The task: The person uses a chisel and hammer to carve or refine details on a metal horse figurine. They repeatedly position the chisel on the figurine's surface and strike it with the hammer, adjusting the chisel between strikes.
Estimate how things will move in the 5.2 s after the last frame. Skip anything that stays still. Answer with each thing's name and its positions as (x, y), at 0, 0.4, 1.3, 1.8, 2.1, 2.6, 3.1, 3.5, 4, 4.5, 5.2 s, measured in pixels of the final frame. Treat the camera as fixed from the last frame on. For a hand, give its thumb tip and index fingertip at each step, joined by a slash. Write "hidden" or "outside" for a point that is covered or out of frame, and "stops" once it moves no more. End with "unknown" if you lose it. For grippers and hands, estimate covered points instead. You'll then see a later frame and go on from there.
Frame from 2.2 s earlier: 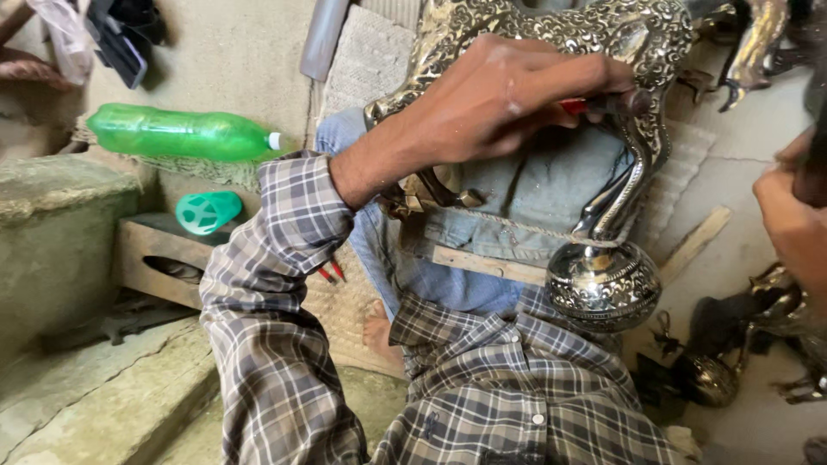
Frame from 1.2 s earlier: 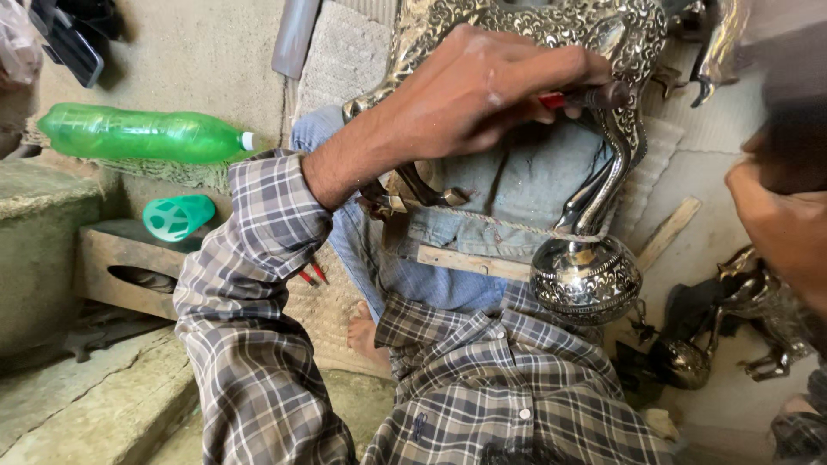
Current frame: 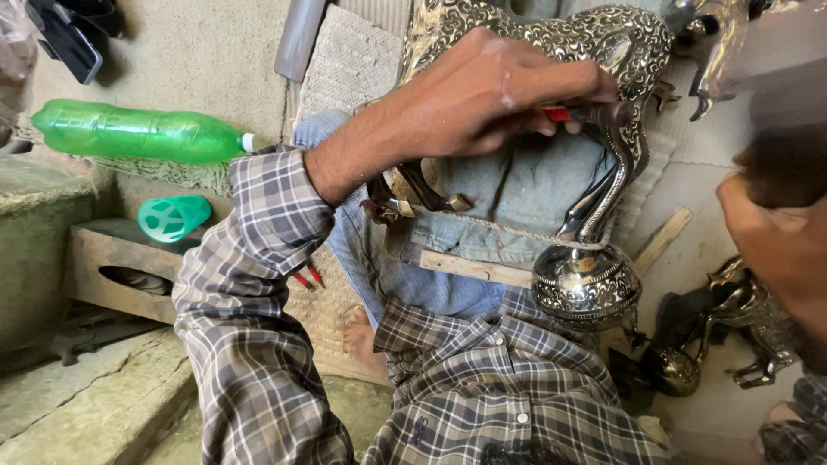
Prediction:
red-handled chisel: (575, 115) (578, 115) (583, 140) (597, 142) (590, 138) (596, 137) (587, 139) (581, 136) (583, 132) (579, 127) (575, 121)
dark wooden mallet: (788, 136) (785, 134) (740, 183) (822, 218) (724, 178) (816, 173) (826, 204) (825, 196) (803, 162) (736, 138) (796, 135)
left hand: (553, 112)/(598, 87) (558, 121)/(583, 98) (563, 138)/(597, 121) (578, 142)/(623, 121) (568, 140)/(609, 115) (574, 137)/(611, 115) (564, 133)/(600, 114) (564, 127)/(597, 116) (568, 143)/(587, 115) (562, 136)/(603, 101) (556, 133)/(586, 98)
right hand: (733, 178)/(744, 178) (743, 176)/(751, 166) (748, 215)/(794, 211) (743, 202)/(772, 202) (770, 202)/(810, 185) (756, 202)/(805, 179) (751, 203)/(773, 198) (755, 209)/(772, 199) (746, 192)/(773, 165) (731, 198)/(766, 168) (737, 188)/(763, 167)

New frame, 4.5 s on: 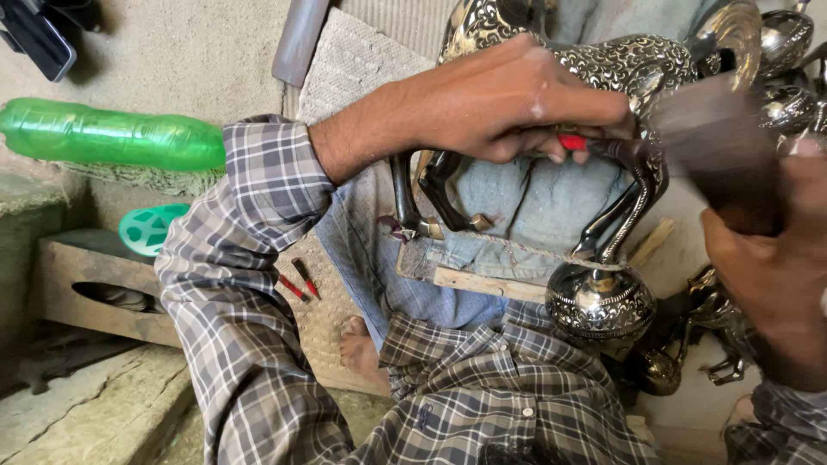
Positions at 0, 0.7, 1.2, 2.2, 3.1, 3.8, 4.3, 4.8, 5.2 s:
red-handled chisel: (589, 145) (586, 139) (575, 140) (565, 140) (552, 137) (543, 136) stops
dark wooden mallet: (724, 155) (777, 154) (774, 175) (755, 165) (732, 175) (635, 148) (677, 152) (713, 178) (714, 191)
left hand: (571, 152)/(616, 121) (565, 149)/(600, 117) (560, 150)/(602, 120) (543, 137)/(573, 118) (479, 128)/(552, 112) (469, 134)/(543, 110) (471, 137)/(536, 111) (479, 136)/(532, 116) (474, 133)/(531, 116)
right hand: (717, 211)/(752, 185) (722, 202)/(748, 183) (710, 202)/(725, 202) (692, 197)/(718, 177) (670, 196)/(704, 171) (668, 197)/(697, 163) (660, 194)/(706, 152) (660, 185)/(681, 176) (670, 193)/(695, 169)

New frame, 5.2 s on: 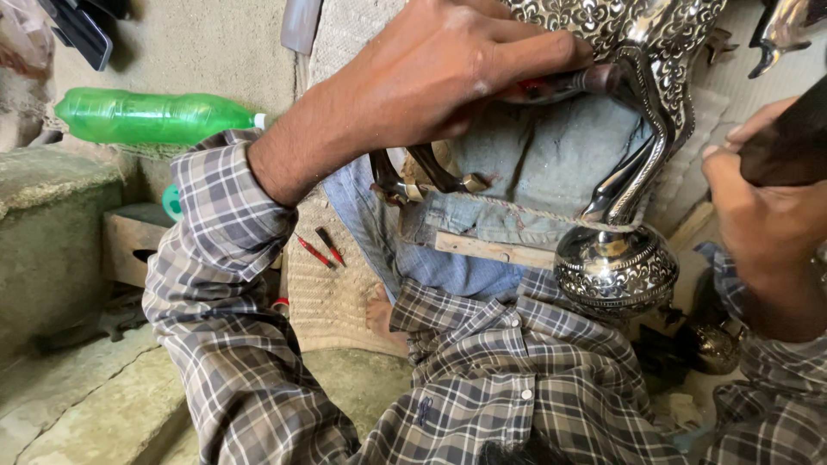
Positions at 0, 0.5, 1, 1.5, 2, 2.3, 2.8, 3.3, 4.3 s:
red-handled chisel: (553, 87) (548, 89) (543, 86) (539, 83) (542, 80) (534, 79) (323, 27) (350, 189) hidden
dark wooden mallet: (791, 139) (770, 112) (677, 96) (730, 91) (782, 111) (667, 89) (806, 139) hidden hidden
engraved metal horse figurine: (575, 18) (575, 18) (575, 18) (575, 18) (575, 18) (575, 18) (575, 18) (575, 18) (539, 67)
left hand: (483, 88)/(539, 62) (473, 95)/(533, 65) (475, 90)/(530, 66) (479, 76)/(514, 62) (479, 83)/(527, 56) (475, 77)/(519, 58) (347, 42)/outside (343, 146)/(351, 123) (422, 154)/(439, 122)
right hand: (734, 144)/(765, 113) (716, 145)/(734, 131) (713, 141)/(751, 109) (715, 139)/(757, 98) (700, 140)/(770, 80) (728, 115)/(749, 100) (736, 128)/outside (649, 169)/(681, 134) (613, 169)/(596, 176)

